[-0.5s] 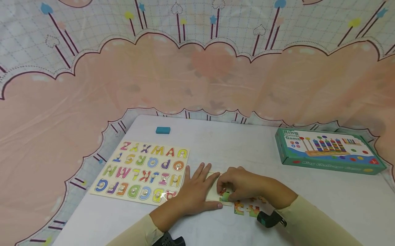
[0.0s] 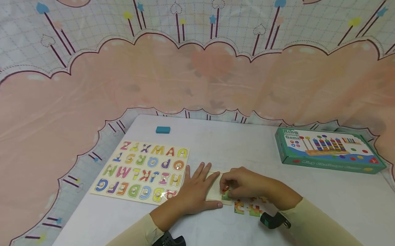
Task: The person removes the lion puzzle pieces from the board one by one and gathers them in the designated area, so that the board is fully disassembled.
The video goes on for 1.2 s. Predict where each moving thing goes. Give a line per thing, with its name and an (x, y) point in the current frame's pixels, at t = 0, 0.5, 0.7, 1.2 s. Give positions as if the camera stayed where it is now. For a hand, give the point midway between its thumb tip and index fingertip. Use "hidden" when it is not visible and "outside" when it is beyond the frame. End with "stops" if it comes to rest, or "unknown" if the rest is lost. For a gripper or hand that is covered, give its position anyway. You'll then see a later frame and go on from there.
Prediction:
green lion puzzle piece: (226, 195) (239, 196) (245, 198) (260, 203)
right hand: (221, 193) (234, 194) (239, 195) (252, 199)

